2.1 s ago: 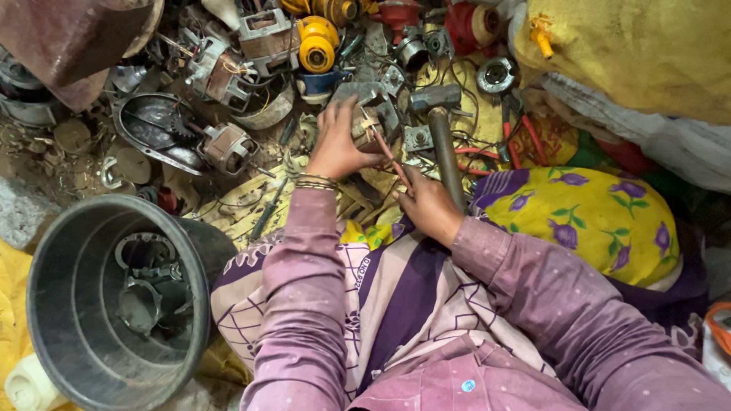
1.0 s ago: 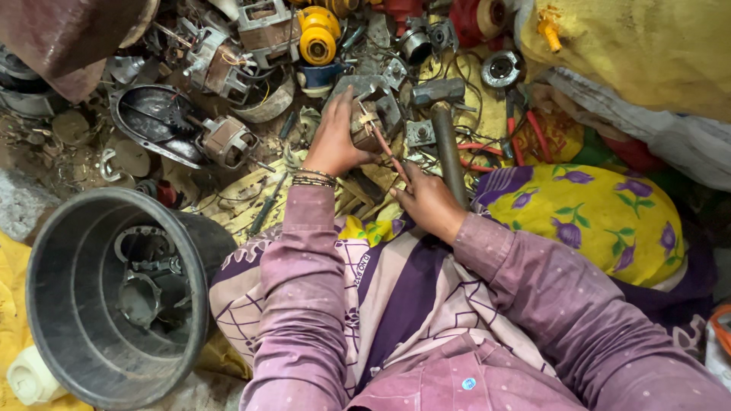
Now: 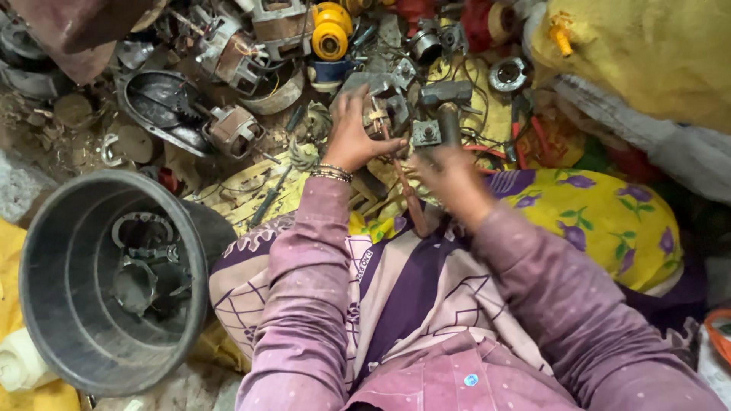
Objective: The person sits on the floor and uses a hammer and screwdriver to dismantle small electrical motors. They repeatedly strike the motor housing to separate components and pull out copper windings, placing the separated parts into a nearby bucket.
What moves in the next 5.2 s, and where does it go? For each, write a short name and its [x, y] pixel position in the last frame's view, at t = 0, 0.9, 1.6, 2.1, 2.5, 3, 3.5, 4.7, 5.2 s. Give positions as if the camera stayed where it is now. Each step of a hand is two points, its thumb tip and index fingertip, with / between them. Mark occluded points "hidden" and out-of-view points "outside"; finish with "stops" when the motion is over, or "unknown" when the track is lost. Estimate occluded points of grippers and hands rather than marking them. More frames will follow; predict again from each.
long red-handled screwdriver: [402, 177] [402, 177] [402, 177] [402, 177] [402, 177] [402, 177] [402, 177] [412, 194] [443, 143]
hammer with wooden handle: [449, 128] [460, 137] [434, 141] [417, 148] [532, 98] [503, 109] [469, 93] [457, 138] [457, 138]
left hand: [401, 146]/[362, 83] [378, 144]/[360, 89] [387, 148]/[349, 92] [386, 152]/[355, 96] [378, 144]/[359, 93] [378, 145]/[363, 87] [383, 140]/[357, 83] [381, 149]/[360, 93] [381, 149]/[363, 91]
right hand: [415, 165]/[424, 153] [450, 158]/[454, 146] [437, 174]/[445, 125] [420, 178]/[434, 146] [497, 149]/[542, 98] [473, 155]/[510, 101] [473, 136]/[484, 93] [433, 177]/[427, 167] [454, 158]/[461, 145]

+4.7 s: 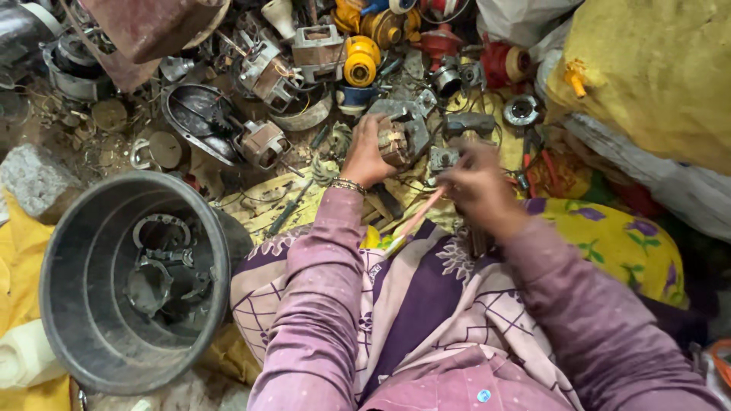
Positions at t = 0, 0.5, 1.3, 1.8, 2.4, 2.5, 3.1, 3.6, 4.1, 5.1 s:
small motor stator with copper windings: [393, 144] [393, 143] [388, 134] [381, 131] [387, 137] [390, 135] [390, 134] [391, 142] [392, 138] [386, 135]
long red-handled screwdriver: [428, 205] [460, 160] [422, 172] [411, 171] [416, 175] [420, 172] [442, 158] [418, 181] [443, 168] [410, 175]
left hand: [398, 166]/[383, 114] [398, 166]/[386, 113] [409, 156]/[375, 115] [401, 152]/[368, 118] [408, 149]/[375, 111] [411, 149]/[376, 109] [408, 151]/[373, 108] [397, 154]/[370, 98] [409, 153]/[374, 107] [398, 159]/[374, 113]
right hand: [447, 193]/[442, 182] [468, 175]/[475, 165] [426, 192]/[428, 170] [415, 182]/[410, 171] [410, 192]/[413, 168] [413, 194]/[415, 166] [447, 177]/[430, 157] [412, 206]/[420, 174] [441, 201]/[432, 159] [404, 192]/[400, 187]

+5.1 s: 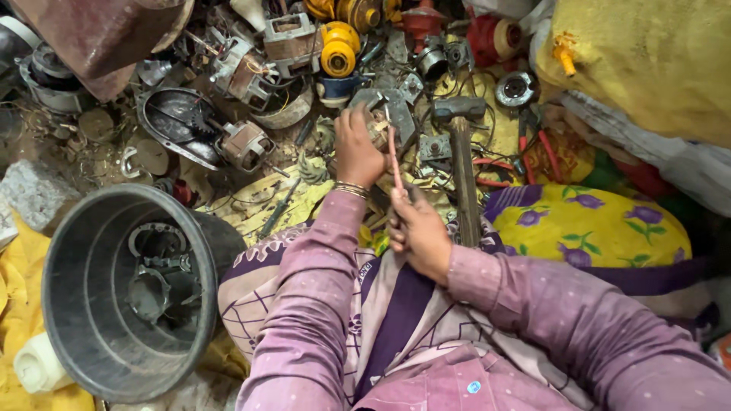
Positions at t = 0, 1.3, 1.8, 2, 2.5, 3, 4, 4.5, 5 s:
small motor stator with copper windings: [377, 131] [391, 133] [392, 146] [392, 149] [395, 150] stops
long red-handled screwdriver: [397, 177] [519, 134] [492, 146] stops
left hand: [391, 154]/[362, 109] [403, 159]/[376, 105] [397, 170]/[387, 116] [402, 170]/[390, 116] [403, 170]/[395, 115] [402, 168]/[402, 114] [401, 169]/[399, 116] [398, 172]/[400, 117] [393, 173]/[395, 117]
right hand: [394, 194]/[390, 188] [522, 153]/[535, 146] [399, 165]/[399, 132] [399, 164]/[406, 140] [415, 153]/[416, 154] [416, 155]/[419, 141] [417, 149]/[422, 140] [412, 161]/[417, 155] [418, 152]/[415, 125]

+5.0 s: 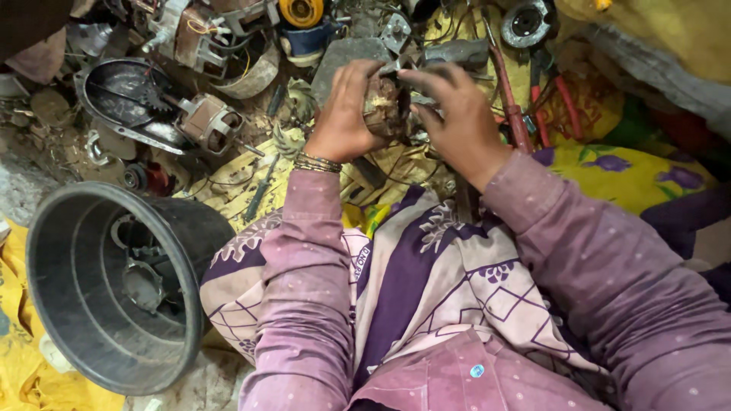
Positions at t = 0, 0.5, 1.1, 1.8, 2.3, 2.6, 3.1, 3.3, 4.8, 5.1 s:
left hand: [386, 134]/[379, 62] [397, 128]/[366, 53] [386, 131]/[382, 58] [385, 137]/[384, 67] [383, 139]/[382, 68] [383, 136]/[381, 68] [396, 126]/[370, 56] [396, 124]/[379, 58] stops
right hand: [411, 108]/[403, 74] [381, 176]/[391, 166] [410, 100]/[416, 68] [399, 125]/[404, 121] [399, 128]/[404, 123] [401, 132]/[406, 126] [393, 120]/[405, 104] [394, 119]/[411, 90] [396, 124]/[395, 97] [402, 121]/[387, 99]

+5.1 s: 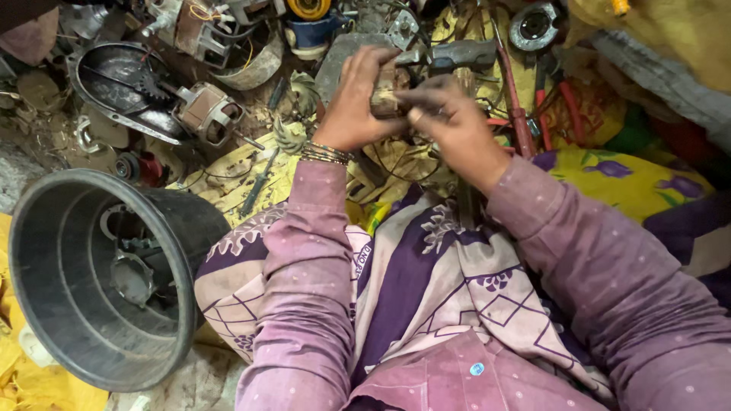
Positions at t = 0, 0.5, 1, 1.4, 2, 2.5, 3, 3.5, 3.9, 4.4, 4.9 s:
small motor stator with copper windings: [392, 94] [389, 94] [393, 91] [392, 92] [392, 95] [389, 95] [371, 83] [349, 82] [349, 80] [365, 81] [360, 79]
hammer with wooden handle: [464, 82] [464, 82] [464, 82] [464, 82] [464, 82] [464, 82] [464, 82] [464, 82] [464, 82] [465, 119] [451, 127]
left hand: [408, 122]/[394, 52] [397, 87]/[386, 52] [375, 67]/[386, 49] [376, 68]/[388, 49] [374, 71]/[388, 52] [373, 68]/[388, 53] [323, 59]/[342, 49] [381, 99]/[304, 57] [379, 104]/[311, 43] [360, 109]/[338, 30] [384, 101]/[336, 53]
right hand: [411, 118]/[397, 96] [429, 125]/[403, 80] [429, 144]/[404, 109] [432, 130]/[407, 84] [425, 139]/[408, 116] [433, 138]/[406, 103] [429, 109]/[438, 79] [427, 105]/[437, 78] [427, 101]/[436, 76] [449, 141]/[486, 124] [481, 118]/[464, 103]

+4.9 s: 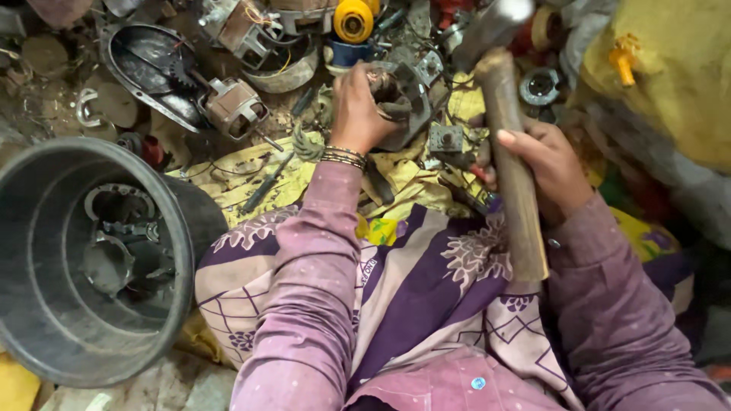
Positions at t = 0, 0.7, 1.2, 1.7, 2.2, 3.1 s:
small motor stator with copper windings: [385, 94] [388, 93] [366, 100] [392, 97] [389, 88] [406, 78]
long red-handled screwdriver: [518, 132] [518, 132] [518, 132] [524, 135] [521, 124] [477, 155]
hammer with wooden handle: [508, 126] [483, 105] [457, 136] [470, 137] stops
left hand: [401, 119]/[371, 66] [402, 118]/[372, 65] [366, 66]/[352, 76] [388, 63]/[385, 70] [397, 57]/[387, 64] [416, 55]/[408, 55]
right hand: [502, 139]/[483, 127] [474, 128]/[486, 132] [458, 166]/[489, 167] [524, 180]/[538, 182] [553, 153]/[559, 146] [510, 182]/[495, 163]

